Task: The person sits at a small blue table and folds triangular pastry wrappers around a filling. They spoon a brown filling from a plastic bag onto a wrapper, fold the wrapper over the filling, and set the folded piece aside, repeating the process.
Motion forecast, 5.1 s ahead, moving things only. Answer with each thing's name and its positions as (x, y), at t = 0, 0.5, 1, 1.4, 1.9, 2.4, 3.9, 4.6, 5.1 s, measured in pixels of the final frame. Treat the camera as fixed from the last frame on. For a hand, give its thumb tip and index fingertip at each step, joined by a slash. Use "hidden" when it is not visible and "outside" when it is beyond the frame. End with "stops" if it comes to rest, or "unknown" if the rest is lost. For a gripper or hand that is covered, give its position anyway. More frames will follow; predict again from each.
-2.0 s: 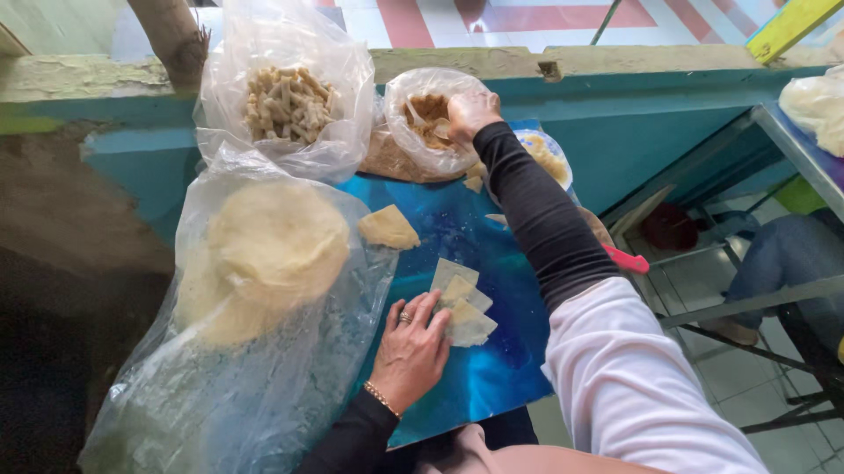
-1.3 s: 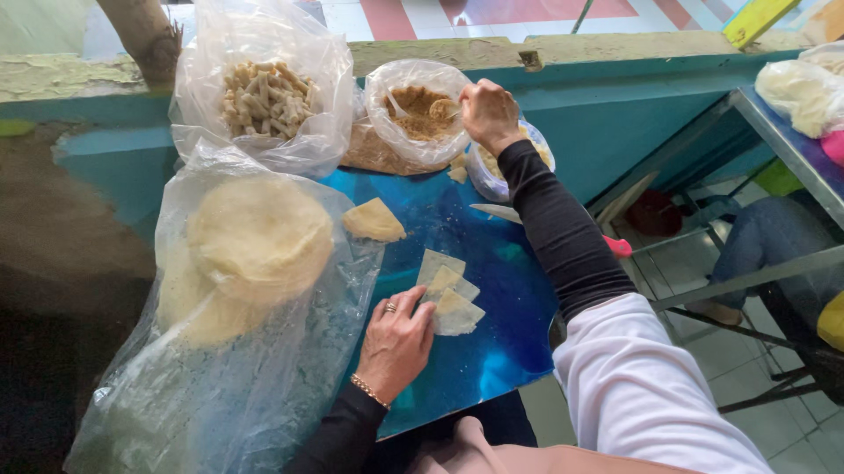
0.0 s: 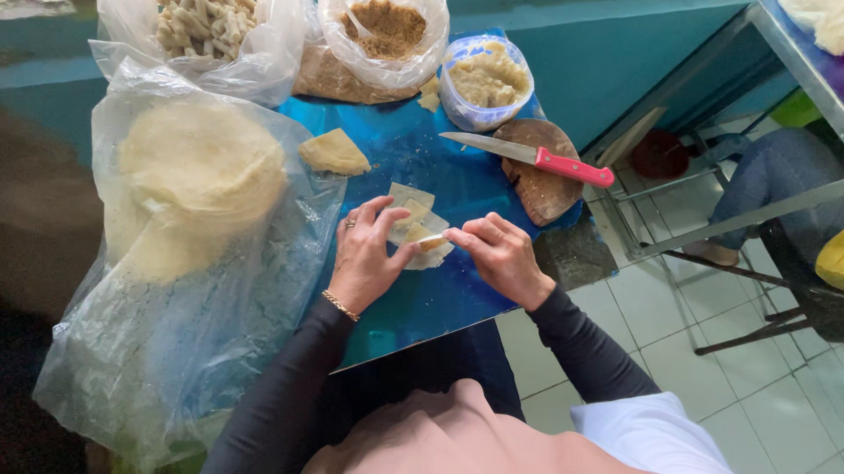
translucent plastic spoon: (433, 242) (433, 246) (440, 242) (447, 190) (406, 49) stops
triangular pastry wrapper: (426, 255) (426, 255) (426, 255) (426, 255) (426, 255) (420, 249) (416, 243) stops
left hand: (413, 247)/(404, 214) (403, 253)/(397, 231) (400, 262)/(394, 260) (403, 263)/(397, 263) (408, 263)/(397, 263) (403, 264)/(392, 263) (410, 249)/(407, 246) (411, 241)/(405, 237) (406, 231)/(399, 227)
right hand: (469, 242)/(449, 231) (475, 248)/(453, 236) (480, 239)/(461, 229) (478, 184)/(465, 180) (430, 115)/(431, 108) (446, 252)/(450, 247) (421, 251)/(423, 244) (418, 240)/(420, 233) (421, 238)/(423, 232)

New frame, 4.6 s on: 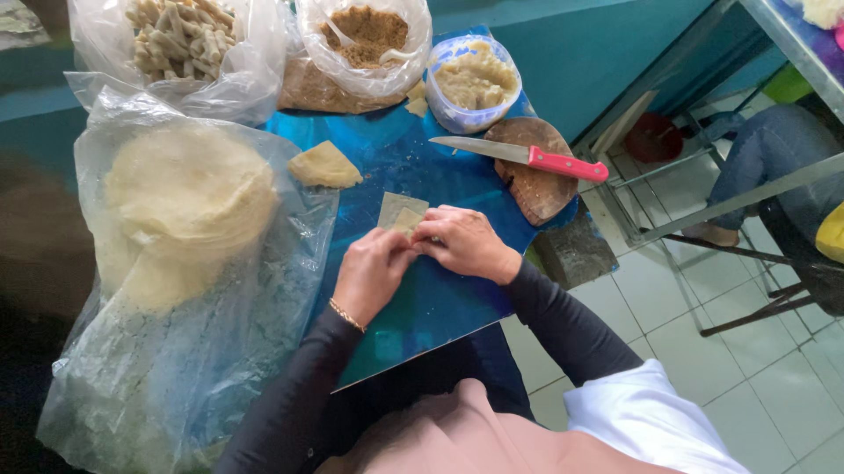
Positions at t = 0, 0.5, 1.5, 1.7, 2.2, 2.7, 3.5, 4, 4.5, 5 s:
triangular pastry wrapper: (410, 240) (412, 245) (408, 245) (406, 244) (407, 243) (406, 235) (420, 198) hidden hidden hidden
left hand: (410, 249)/(404, 245) (404, 238)/(397, 235) (401, 249)/(393, 238) (412, 245)/(392, 235) (409, 253)/(390, 229) (415, 255)/(393, 227) (409, 272)/(410, 257) (406, 265)/(401, 257) (399, 244)/(389, 246) (392, 230)/(383, 226)
right hand: (416, 247)/(418, 241) (420, 245)/(422, 239) (418, 242)/(420, 236) (417, 243)/(420, 235) (414, 233)/(418, 227) (421, 241)/(421, 229) (434, 201)/(428, 196) unknown

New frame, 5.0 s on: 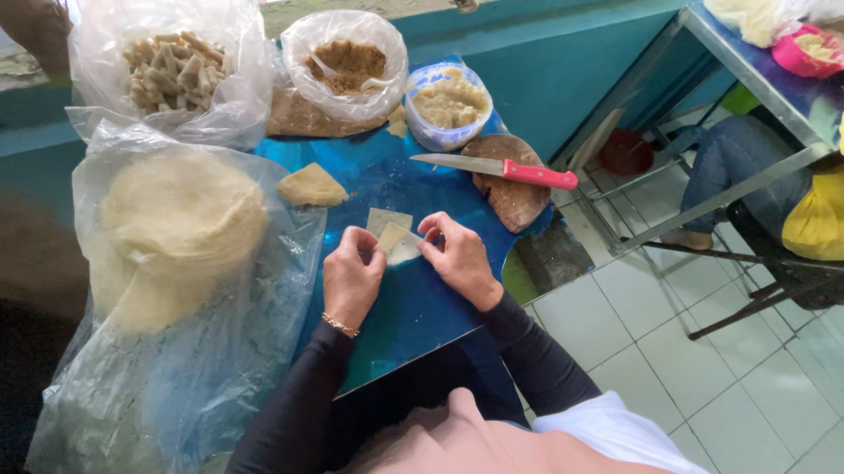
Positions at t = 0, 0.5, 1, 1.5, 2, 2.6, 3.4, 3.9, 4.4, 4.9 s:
translucent plastic spoon: (372, 84) (372, 84) (372, 84) (372, 84) (372, 84) (372, 84) (372, 84) (381, 90) (380, 79) (379, 68)
triangular pastry wrapper: (400, 244) (401, 270) (401, 278) stops
left hand: (381, 245)/(373, 242) (381, 277)/(376, 275) (386, 291)/(380, 272) (390, 291)/(382, 276) (390, 284)/(389, 279) (385, 258)/(388, 242) (380, 259)/(379, 237) (382, 264)/(382, 245) (379, 263)/(379, 249) (377, 262)/(374, 250)
right hand: (419, 243)/(424, 230) (430, 272)/(432, 267) (480, 150)/(472, 116) (468, 150)/(468, 139) (432, 253)/(408, 247) (410, 214)/(380, 209) (427, 98)/(421, 86) (398, 80)/(399, 78) (387, 68)/(391, 74) (401, 56)/(408, 59)

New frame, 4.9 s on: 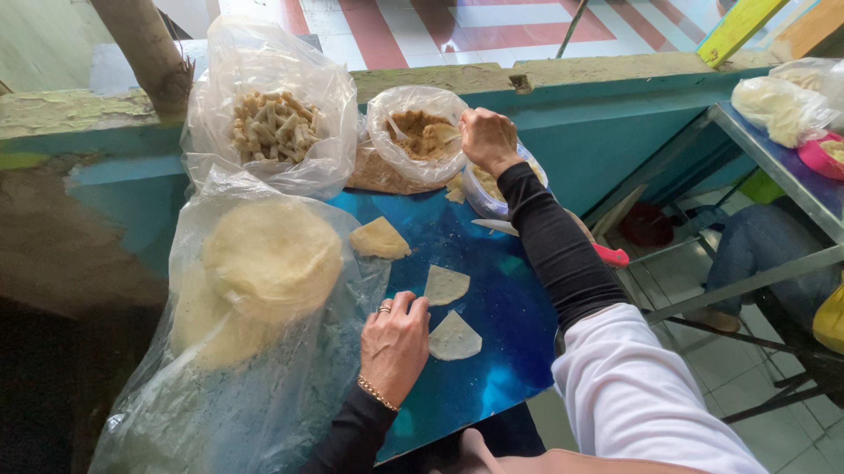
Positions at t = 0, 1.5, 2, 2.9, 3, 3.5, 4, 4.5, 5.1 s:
translucent plastic spoon: (439, 134) (465, 309) (458, 335) (441, 199) (439, 188) (433, 139) (444, 135) (466, 280) (467, 331)
left hand: (425, 317)/(423, 305) (427, 327)/(421, 313) (438, 342)/(434, 312) (427, 337)/(424, 323) (427, 336)/(424, 322) (425, 332)/(422, 320) (423, 322)/(418, 314) (417, 317)/(410, 310) (421, 331)/(413, 322)
right hand: (458, 124)/(463, 127) (492, 291)/(489, 292) (493, 345)/(477, 332) (442, 123)/(439, 123) (437, 127)/(436, 128) (447, 124)/(447, 126) (464, 122)/(461, 126) (499, 263)/(491, 264) (500, 333)/(488, 326)

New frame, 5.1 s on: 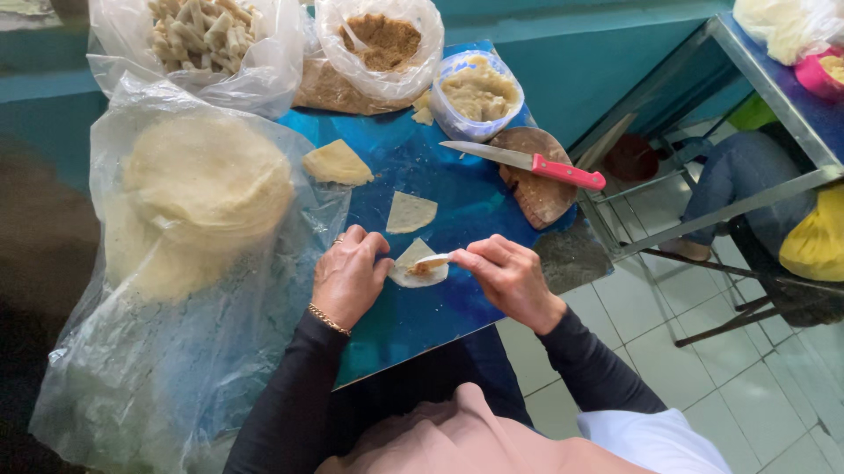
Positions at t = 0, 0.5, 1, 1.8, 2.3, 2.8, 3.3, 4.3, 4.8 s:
translucent plastic spoon: (433, 259) (419, 56) (401, 53) stops
triangular pastry wrapper: (418, 267) (418, 267) (418, 267) (419, 265) (419, 255) (418, 256) (419, 253) (419, 244) (411, 145)
left hand: (389, 263)/(381, 253) (396, 270)/(389, 262) (394, 268)/(386, 267) (410, 294)/(411, 264) (408, 278)/(409, 275) (414, 259)/(406, 250) (416, 262)/(409, 261) (411, 246)/(415, 240) (391, 232)/(388, 223)
right hand: (467, 262)/(455, 254) (461, 58)/(453, 59) (449, 260)/(455, 252) (431, 289)/(430, 264) (424, 278)/(424, 267) (424, 277)/(425, 267) (425, 266)/(430, 258) (435, 262)/(425, 243) (425, 153)/(427, 152)

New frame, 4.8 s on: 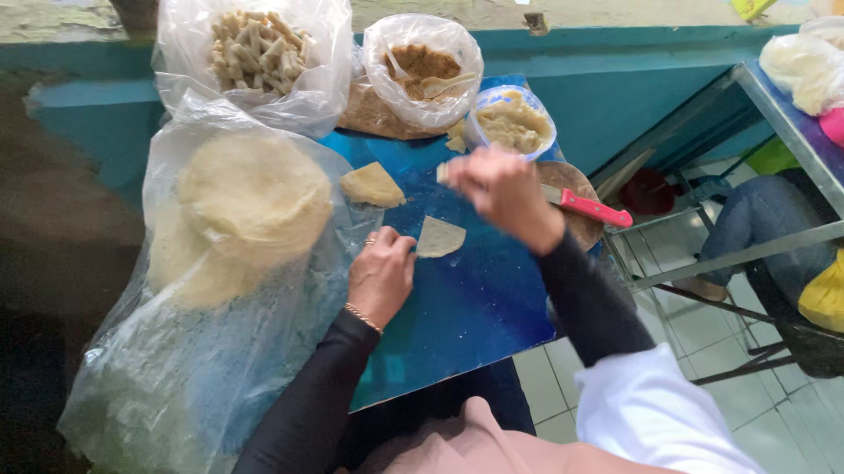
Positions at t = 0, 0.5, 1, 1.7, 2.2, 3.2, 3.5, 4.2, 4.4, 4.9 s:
triangular pastry wrapper: (439, 237) (439, 237) (439, 237) (436, 236) (438, 263) (445, 273) stops
left hand: (414, 254)/(412, 244) (416, 261)/(414, 252) (419, 255)/(409, 252) (422, 238)/(412, 236) (420, 263)/(410, 253) (429, 276)/(413, 262) (430, 277)/(414, 266) (424, 273)/(410, 267) stops
right hand: (456, 181)/(457, 179) outside (522, 134)/(525, 130) (451, 239)/(457, 232) (454, 259)/(456, 253) (452, 84)/(457, 76) (454, 74)/(453, 60) (436, 70)/(438, 74) (456, 58)/(459, 59) (468, 62)/(470, 61)

